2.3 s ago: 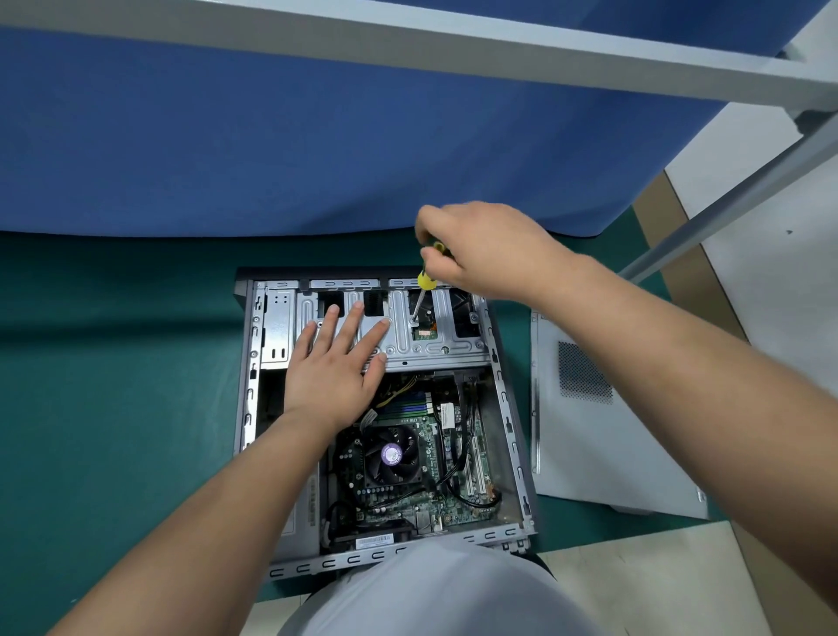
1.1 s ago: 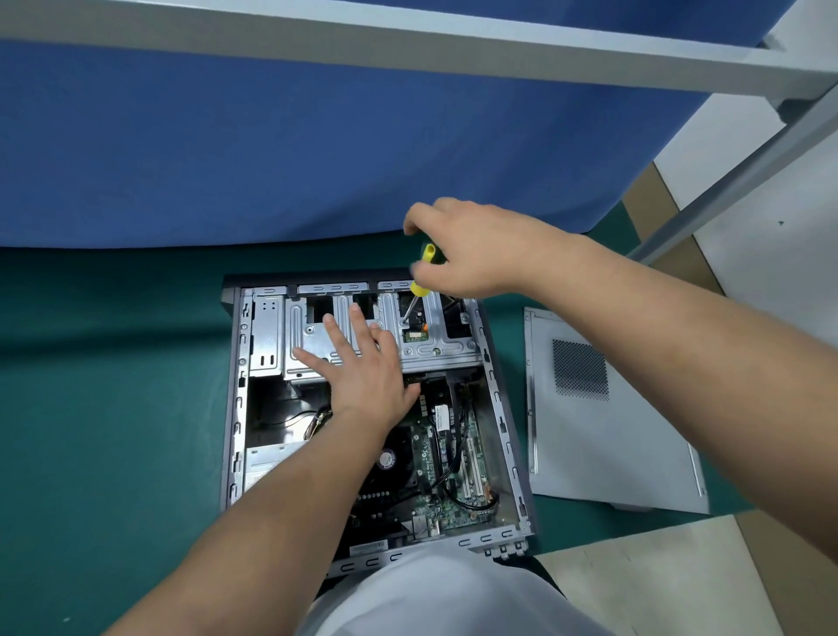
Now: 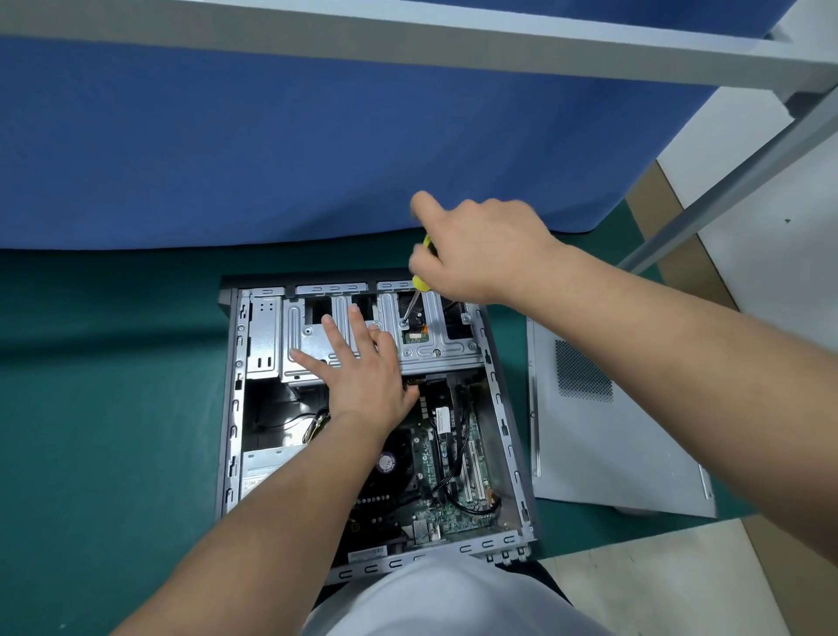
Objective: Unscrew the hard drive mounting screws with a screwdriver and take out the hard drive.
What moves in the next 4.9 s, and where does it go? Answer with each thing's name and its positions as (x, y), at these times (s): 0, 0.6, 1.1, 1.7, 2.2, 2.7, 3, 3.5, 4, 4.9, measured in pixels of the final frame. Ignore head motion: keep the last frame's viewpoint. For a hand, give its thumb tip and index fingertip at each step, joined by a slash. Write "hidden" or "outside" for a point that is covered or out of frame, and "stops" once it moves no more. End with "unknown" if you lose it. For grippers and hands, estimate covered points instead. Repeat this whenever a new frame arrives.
yellow and green screwdriver: (422, 281) (416, 280) (425, 279) (452, 270) (438, 282) (436, 325) (434, 326) (436, 319) (433, 321) (479, 306)
left hand: (415, 384)/(364, 330) (414, 384)/(365, 331) (414, 384)/(365, 331) (414, 384)/(365, 332) (414, 385)/(365, 331) (411, 385)/(363, 334) (410, 387)/(362, 335) (410, 387)/(362, 336) (410, 387)/(362, 337) (427, 342)/(404, 319)
right hand: (420, 242)/(437, 224) (416, 266)/(415, 237) (419, 258)/(428, 247) (468, 251)/(468, 229) (431, 290)/(426, 287) (406, 317)/(412, 314) (408, 324)/(414, 315) (406, 320)/(412, 310) (406, 319)/(411, 309) (457, 312)/(456, 309)

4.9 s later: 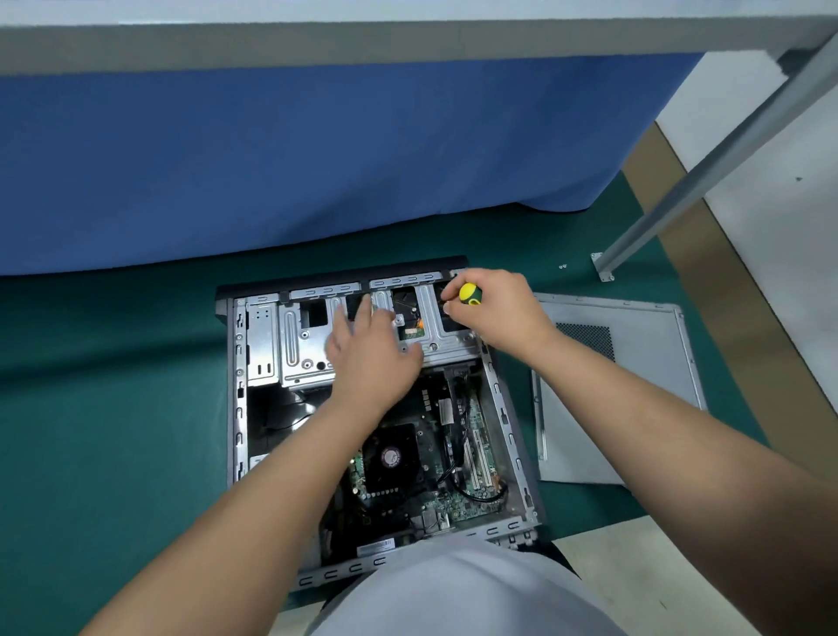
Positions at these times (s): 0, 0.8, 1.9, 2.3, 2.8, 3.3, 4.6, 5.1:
yellow and green screwdriver: (470, 298) (564, 301) (597, 260) (576, 262) (592, 293) (521, 286) (495, 261) (489, 260)
left hand: (422, 336)/(398, 315) (534, 317)/(543, 320) (476, 259)/(459, 255) (466, 260)/(455, 259) (490, 258)/(470, 254) (493, 327)/(486, 344) (426, 370)/(447, 316) (426, 372)/(447, 317)
right hand: (448, 305)/(447, 302) (530, 319)/(538, 310) (589, 267)/(585, 270) (577, 269)/(573, 270) (570, 241)/(574, 248) (520, 256)/(541, 223) (482, 235)/(502, 214) (472, 219)/(508, 208)

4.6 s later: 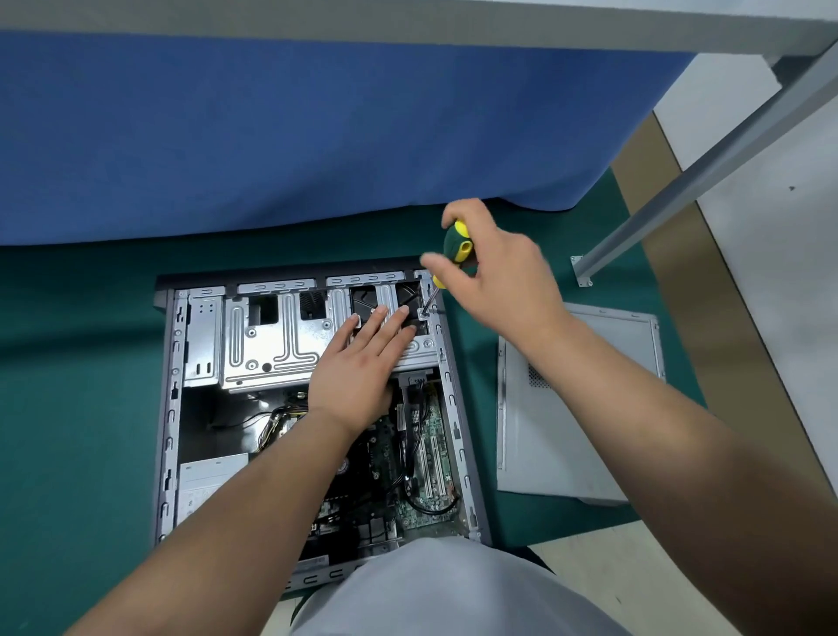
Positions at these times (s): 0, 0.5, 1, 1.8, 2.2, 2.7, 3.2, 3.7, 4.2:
yellow and green screwdriver: (445, 273) (438, 272) (435, 276) (440, 273) (443, 275) (432, 285) (442, 280) (437, 273) (446, 275)
right hand: (432, 245)/(456, 222) (419, 228)/(461, 216) (429, 255)/(442, 225) (425, 242)/(452, 222) (436, 256)/(441, 237) (450, 281)/(438, 251) (419, 242)/(445, 252) (435, 253)/(434, 228) (461, 272)/(449, 260)

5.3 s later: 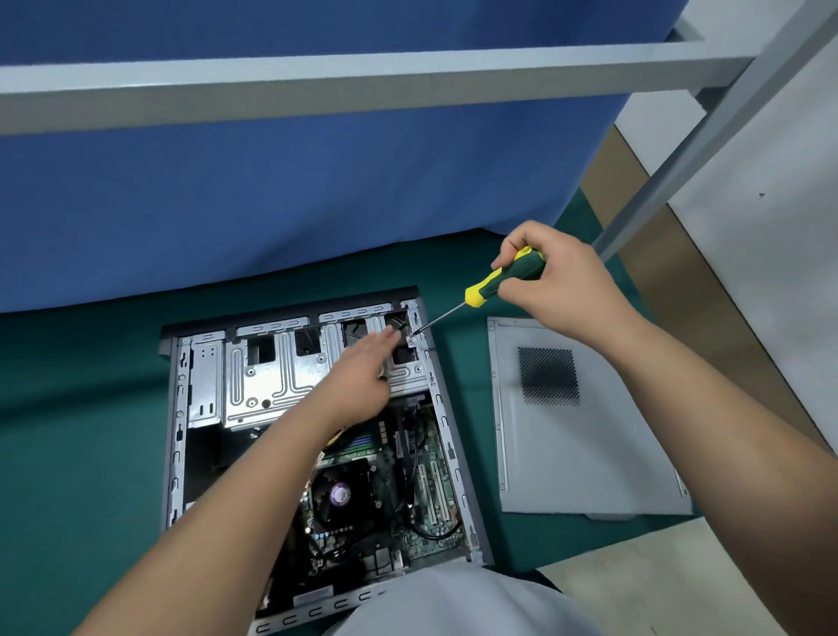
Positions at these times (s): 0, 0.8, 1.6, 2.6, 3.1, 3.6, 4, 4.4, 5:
yellow and green screwdriver: (479, 294) (530, 316) (536, 330) (552, 282) (526, 283) (569, 277) (534, 342) (468, 375) (469, 375)
small silver screw: (412, 334) (440, 335) (478, 349) hidden hidden (521, 296) stops
left hand: (376, 381)/(398, 328) (443, 337)/(452, 334) (493, 334)/(496, 344) (436, 294)/(431, 284) (423, 299)/(415, 290) (432, 297)/(417, 289) (393, 340)/(387, 318) (354, 397)/(344, 350) (352, 403)/(337, 352)
right hand: (506, 288)/(505, 271) (564, 290)/(579, 276) (512, 340)/(515, 330) (543, 288)/(553, 297) (535, 295)/(534, 297) (551, 271)/(557, 276) (530, 359)/(528, 353) (469, 402)/(460, 391) (469, 415)/(467, 387)

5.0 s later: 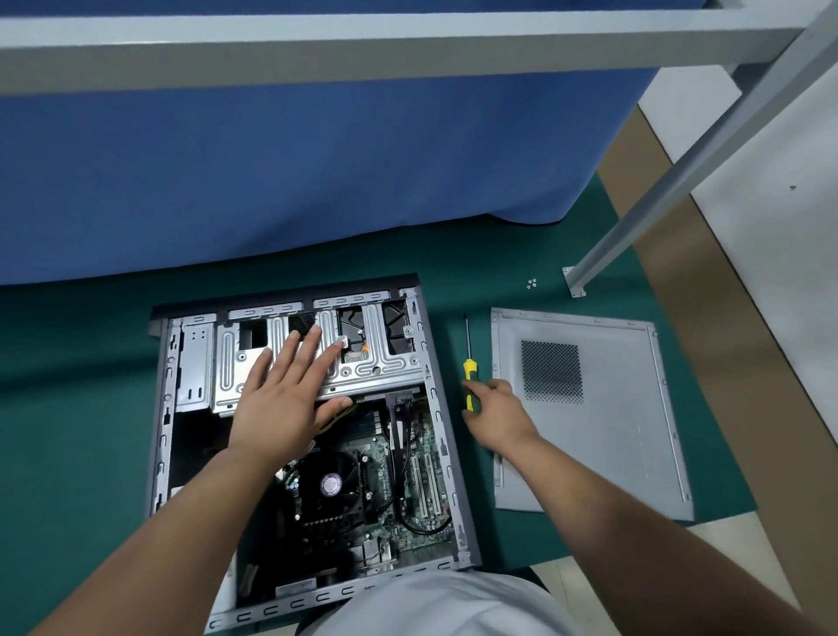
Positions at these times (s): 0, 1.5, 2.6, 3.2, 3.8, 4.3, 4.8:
hard drive: (355, 337) (393, 421) (275, 404) (288, 349) (292, 348) (279, 344) (276, 350)
black SATA data cable: (397, 452) (397, 452) (388, 466) (391, 432) (390, 426) (393, 425) (399, 449)
left hand: (345, 394)/(332, 340) (375, 417)/(371, 410) (259, 448)/(252, 424) (311, 395)/(275, 359) (307, 389)/(268, 349) (281, 385)/(243, 358) (289, 395)/(237, 356)
right hand: (468, 409)/(467, 380) (405, 480)/(419, 486) (341, 452)/(332, 467) (345, 396)/(333, 416) (343, 397)/(336, 418) (356, 396)/(344, 411) (340, 406)/(324, 424)

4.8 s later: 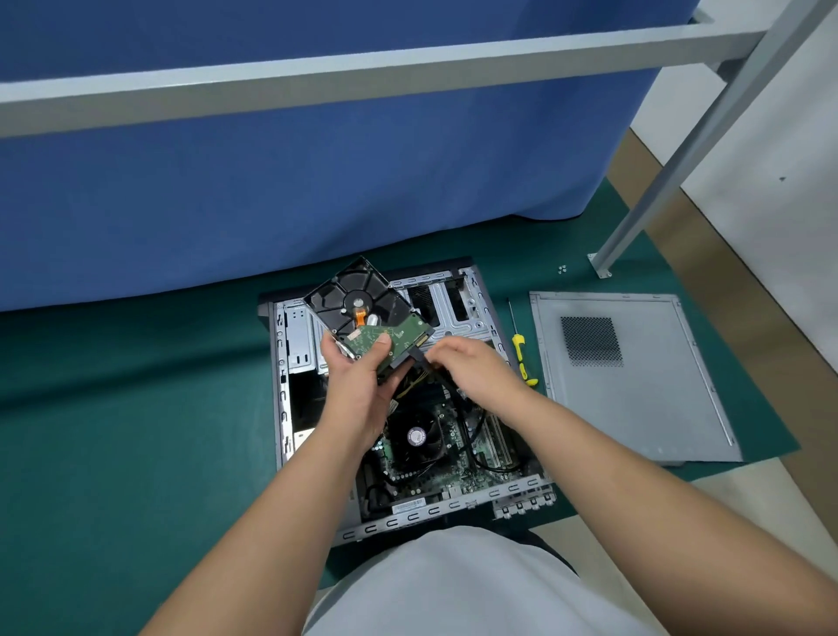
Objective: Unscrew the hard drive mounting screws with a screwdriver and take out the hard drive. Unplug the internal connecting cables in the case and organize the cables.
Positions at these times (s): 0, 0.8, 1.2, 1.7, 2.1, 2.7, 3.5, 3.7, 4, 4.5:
hard drive: (368, 317) (382, 310) (382, 308) (368, 301) (371, 316) (432, 307) (556, 216) (558, 224) (538, 217) (535, 210)
left hand: (393, 341)/(341, 321) (405, 333)/(353, 313) (406, 329)/(362, 312) (387, 322)/(352, 305) (378, 316)/(358, 307) (391, 304)/(398, 307) (472, 237)/(466, 244) (463, 259)/(448, 271) (456, 260)/(444, 269) (454, 261)/(442, 272)
right hand: (434, 348)/(423, 363) (424, 345)/(418, 358) (423, 342)/(421, 355) (425, 361)/(416, 362) (412, 363)/(396, 304) (448, 335)/(456, 319) (527, 243)/(552, 242) (530, 243)/(544, 236) (515, 237)/(535, 221) (506, 240)/(522, 238)

